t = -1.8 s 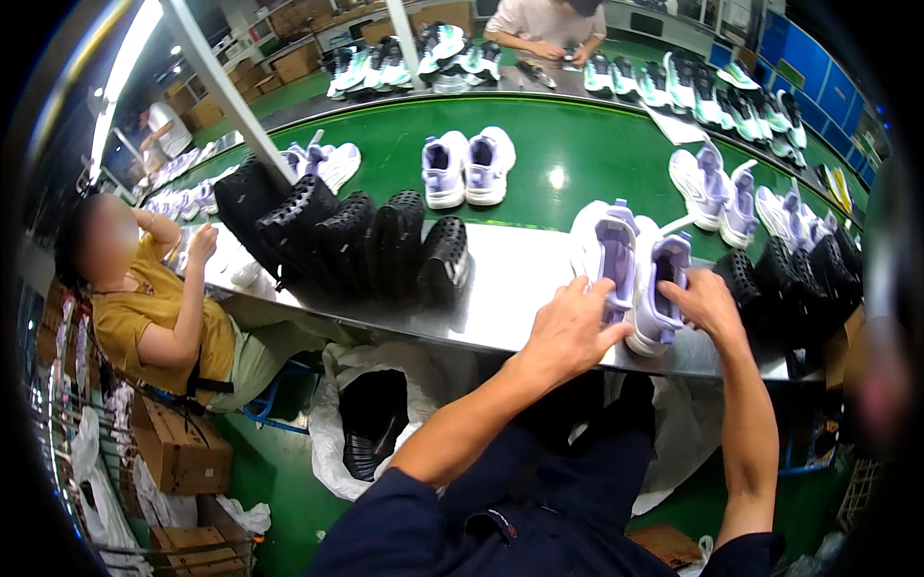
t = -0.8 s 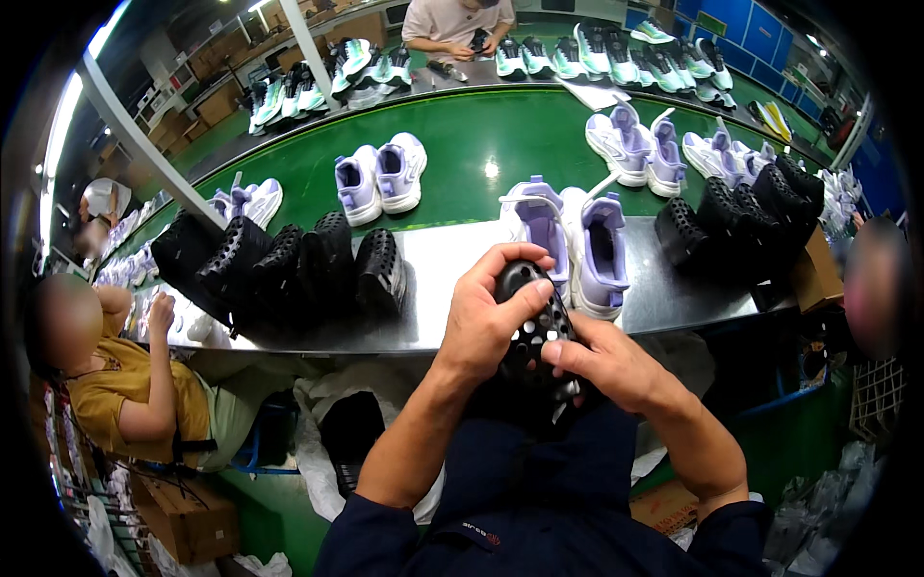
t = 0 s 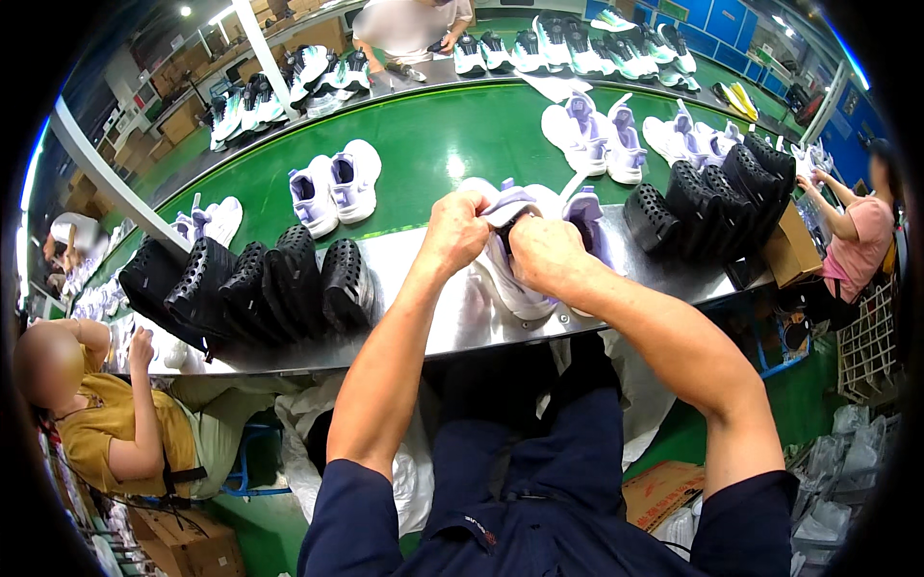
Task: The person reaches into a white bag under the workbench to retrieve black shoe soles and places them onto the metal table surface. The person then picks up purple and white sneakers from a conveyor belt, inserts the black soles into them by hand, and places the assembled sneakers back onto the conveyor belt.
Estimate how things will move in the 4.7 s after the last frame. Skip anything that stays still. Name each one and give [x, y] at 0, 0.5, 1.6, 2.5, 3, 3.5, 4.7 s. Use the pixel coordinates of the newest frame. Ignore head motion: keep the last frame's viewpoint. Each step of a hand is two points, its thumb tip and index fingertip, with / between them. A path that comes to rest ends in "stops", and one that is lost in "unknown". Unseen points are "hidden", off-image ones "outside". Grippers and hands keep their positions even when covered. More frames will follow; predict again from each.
white and purple sneaker: [502, 263] [500, 264] [409, 156] [392, 171] stops
white and purple sneaker: [580, 219] [580, 219] [456, 167] [439, 165] stops
white and purple sneaker: [575, 134] [575, 134] [575, 134] [523, 238] [544, 231] stops
white and purple sneaker: [622, 143] [622, 143] [612, 138] [574, 232] [573, 261] [588, 256] [601, 246]
black perforated shoe insert: hidden hidden hidden hidden hidden [730, 166] [612, 233]
left hand: [498, 221]/[491, 219] [479, 238]/[467, 229] [453, 199]/[447, 180] [550, 223]/[499, 161] [564, 207]/[552, 197] [579, 210]/[568, 214] [592, 280]/[565, 251]
right hand: [527, 256]/[530, 250] [523, 229]/[526, 219] [584, 183]/[593, 155] [543, 299]/[556, 272] [641, 239]/[656, 229] [730, 208]/[751, 213] [619, 245]/[629, 239]

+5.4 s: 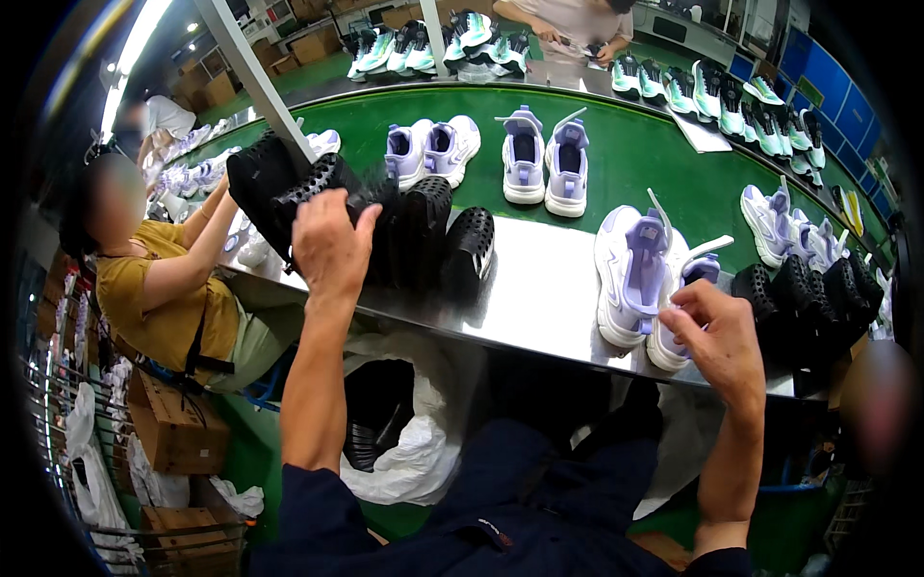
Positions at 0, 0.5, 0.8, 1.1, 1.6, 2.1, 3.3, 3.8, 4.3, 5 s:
white and purple sneaker: [630, 274] [630, 274] [630, 274] [636, 274] [633, 298] [636, 293] [623, 305] [610, 320] [630, 365] [618, 370]
black perforated shoe insert: [315, 185] [649, 349] [669, 332] [680, 302] [651, 278] [643, 291] hidden hidden hidden hidden
left hand: [379, 208]/[347, 189] [651, 389]/[634, 319] [658, 287]/[650, 262] [647, 237]/[630, 212] [647, 251]/[634, 254] [628, 301]/[612, 251] [632, 293]/[654, 275] [596, 321]/[569, 287] [544, 371]/[573, 315] [575, 364]/[635, 321]
right hand: [669, 310]/[682, 304] [651, 377]/[640, 351] [659, 388]/[693, 352] [688, 316]/[707, 321] [649, 288]/[660, 278] [661, 287]/[661, 240] [669, 274]/[656, 266] [673, 276]/[652, 288] [645, 431]/[656, 417] [637, 404]/[640, 397]

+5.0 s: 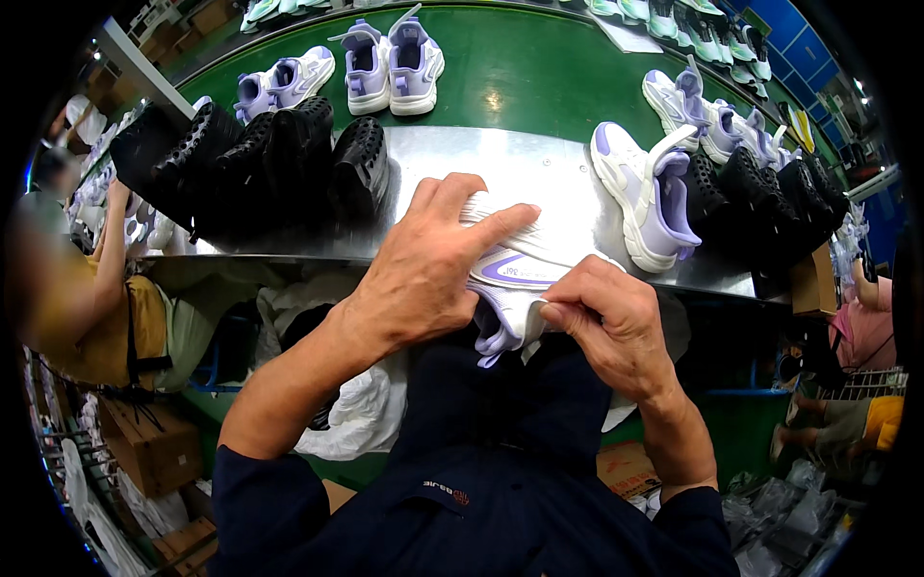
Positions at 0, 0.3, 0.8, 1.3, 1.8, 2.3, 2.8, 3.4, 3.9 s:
white and purple sneaker: [523, 274] [521, 274] [517, 198] [503, 183] [522, 172] stops
white and purple sneaker: [644, 193] [644, 193] [644, 193] [644, 193] [619, 214] [630, 194] [612, 189] [591, 203] [581, 233]
left hand: [470, 275]/[532, 211] [469, 277]/[531, 208] [463, 221]/[451, 209] [477, 168]/[482, 143] [605, 191]/[591, 182] [629, 200]/[607, 189] [617, 172]/[591, 181] [586, 191]/[557, 197] [577, 200]/[564, 217]
right hand: [552, 312]/[555, 304] [540, 302]/[545, 295] [537, 223]/[570, 198] [528, 200]/[549, 187] [643, 197]/[652, 179] [627, 210]/[651, 207] [583, 212]/[582, 226] [621, 208]/[607, 221] [628, 181]/[628, 192]

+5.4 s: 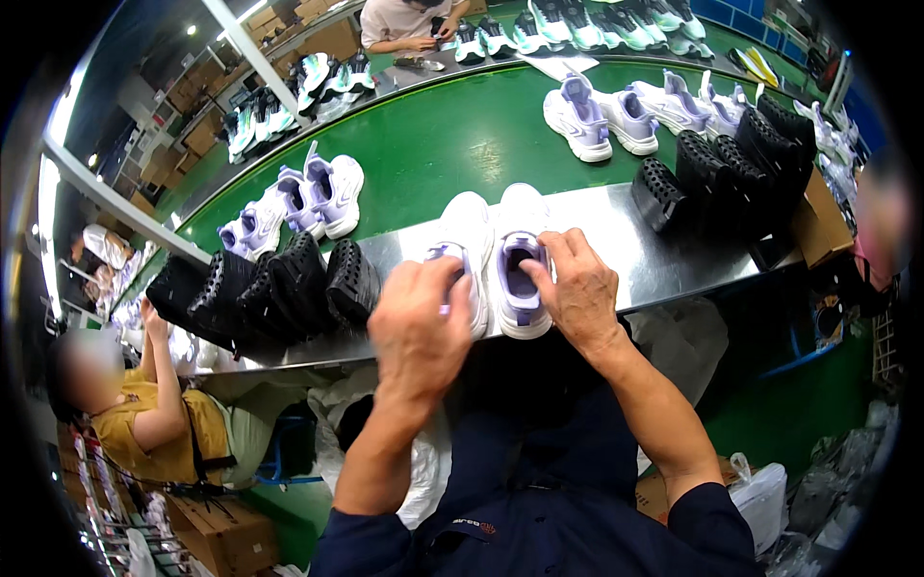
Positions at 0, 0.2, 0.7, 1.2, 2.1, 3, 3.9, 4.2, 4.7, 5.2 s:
white and purple sneaker: [461, 257] [441, 267] [431, 257] [391, 171] stops
white and purple sneaker: [523, 260] [467, 274] [463, 229] [424, 145] [433, 155] stops
white and purple sneaker: [576, 120] [576, 120] [576, 120] [576, 120] [562, 121] [464, 262] [482, 276] stops
white and purple sneaker: [628, 121] [628, 121] [628, 121] [628, 121] [614, 146] [542, 258] [595, 235] stops
black perforated shoe insert: hidden hidden hidden hidden hidden [209, 285] [209, 283] [223, 267] [468, 302] [493, 324]
left hand: [469, 288]/[454, 265] [459, 316]/[448, 290] [427, 302]/[422, 301] [430, 313]/[429, 320] [438, 313]/[436, 317] [536, 238]/[535, 213] [245, 295]/[225, 294] [222, 297]/[200, 300] [528, 400]/[490, 378] [482, 262]/[465, 236]
right hand: [535, 267]/[549, 251] [519, 248]/[523, 238] [468, 292]/[471, 267] [471, 148]/[469, 126] [595, 131]/[605, 131] [547, 309]/[564, 264] [530, 399]/[515, 377] outside [504, 371]/[502, 321] [526, 370]/[570, 343]

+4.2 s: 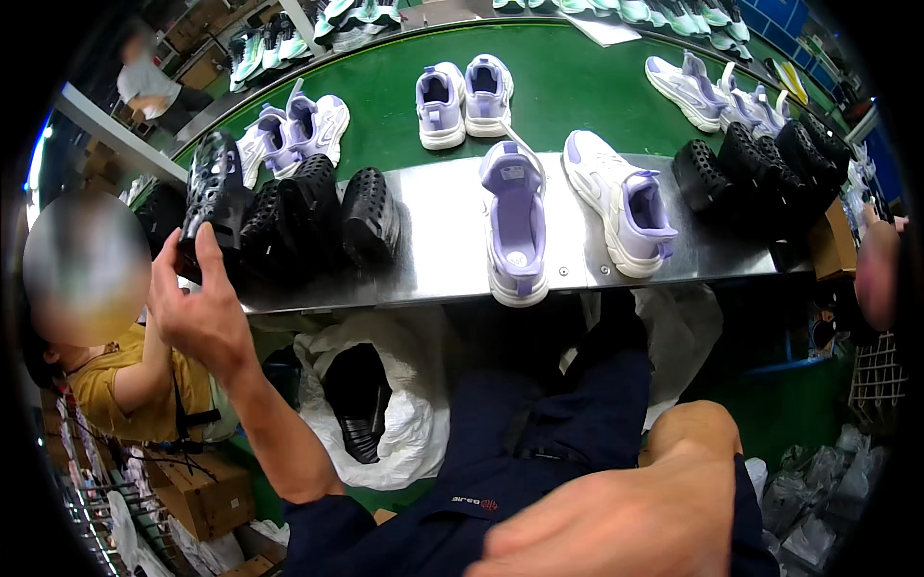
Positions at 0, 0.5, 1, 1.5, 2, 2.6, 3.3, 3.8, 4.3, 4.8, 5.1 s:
white and purple sneaker: [515, 224] [515, 224] [515, 224] [539, 225] [517, 217] [524, 218] [530, 240] [528, 269] [543, 327] [526, 337] [519, 344]
black perforated shoe insert: [214, 195] [528, 251] [540, 280] [546, 204] [518, 204] hidden hidden hidden hidden hidden hidden
left hand: [210, 230]/[185, 234] [558, 366]/[527, 340] [519, 210]/[502, 179] [531, 188]/[529, 186] [503, 223]/[472, 169] [501, 220]/[486, 195] [530, 224]/[536, 211] [499, 292]/[463, 272] [471, 362]/[495, 295] [473, 347]/[526, 283] [478, 354]/[526, 274]
right hand: outside [539, 333]/[529, 277] [554, 332]/[598, 309] [546, 228]/[568, 214] [528, 218]/[555, 214] [525, 186]/[515, 141] [560, 152]/[543, 170] [548, 182]/[533, 217] [578, 362]/[584, 352] [556, 359]/[565, 351] [548, 362]/[555, 352]

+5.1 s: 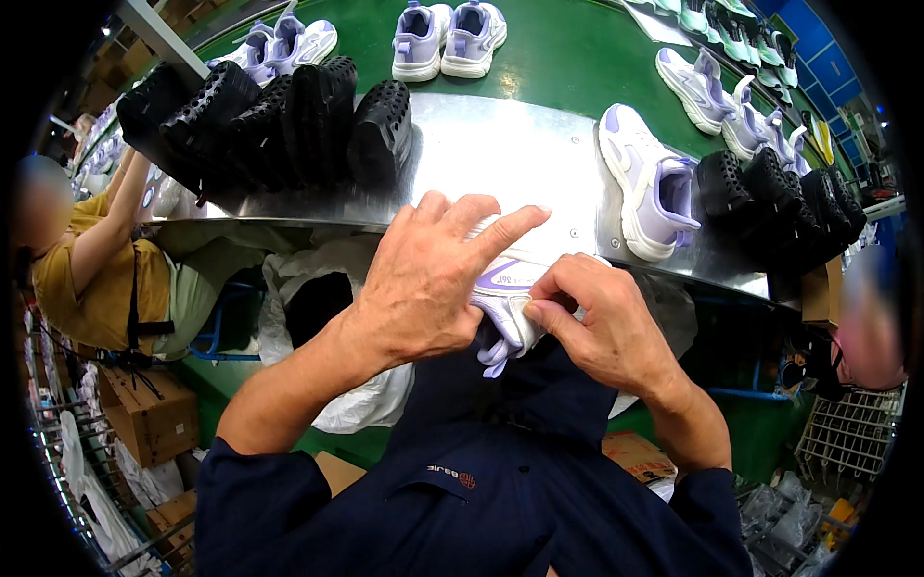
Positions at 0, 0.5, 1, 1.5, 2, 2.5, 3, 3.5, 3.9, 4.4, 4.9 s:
white and purple sneaker: [517, 281] [507, 179] [542, 172] [569, 164] [569, 164] [534, 172] [573, 102] [502, 33] [509, 45] stops
white and purple sneaker: [648, 180] [648, 180] [648, 180] [633, 181] [643, 185] [642, 174] [625, 145] [551, 63] [558, 60] stops
white and purple sneaker: [693, 89] [693, 89] [693, 89] [693, 89] [693, 89] [693, 89] [693, 89] [693, 89] [693, 89] [657, 77] [637, 157]
white and purple sneaker: [742, 124] [742, 124] [742, 124] [742, 124] [742, 124] [742, 124] [742, 124] [742, 124] [742, 124] [698, 112] [698, 208]
left hand: [464, 288]/[537, 211] [469, 214]/[457, 212] [489, 160]/[505, 137] [615, 156]/[620, 141] [621, 158]/[629, 144] [475, 254]/[506, 222] [582, 191]/[579, 157] [512, 76]/[528, 48] [569, 180]/[560, 139] [589, 188]/[574, 145] [647, 149]/[600, 73]
right hand: [540, 311]/[549, 302] [540, 217]/[568, 207] [579, 200]/[595, 205] [621, 207]/[632, 222] [641, 214]/[643, 207] [608, 226]/[652, 189] [594, 212]/[637, 163] [816, 519]/[861, 396] [706, 70]/[724, 91] [682, 91]/[688, 97] [666, 182]/[677, 188]

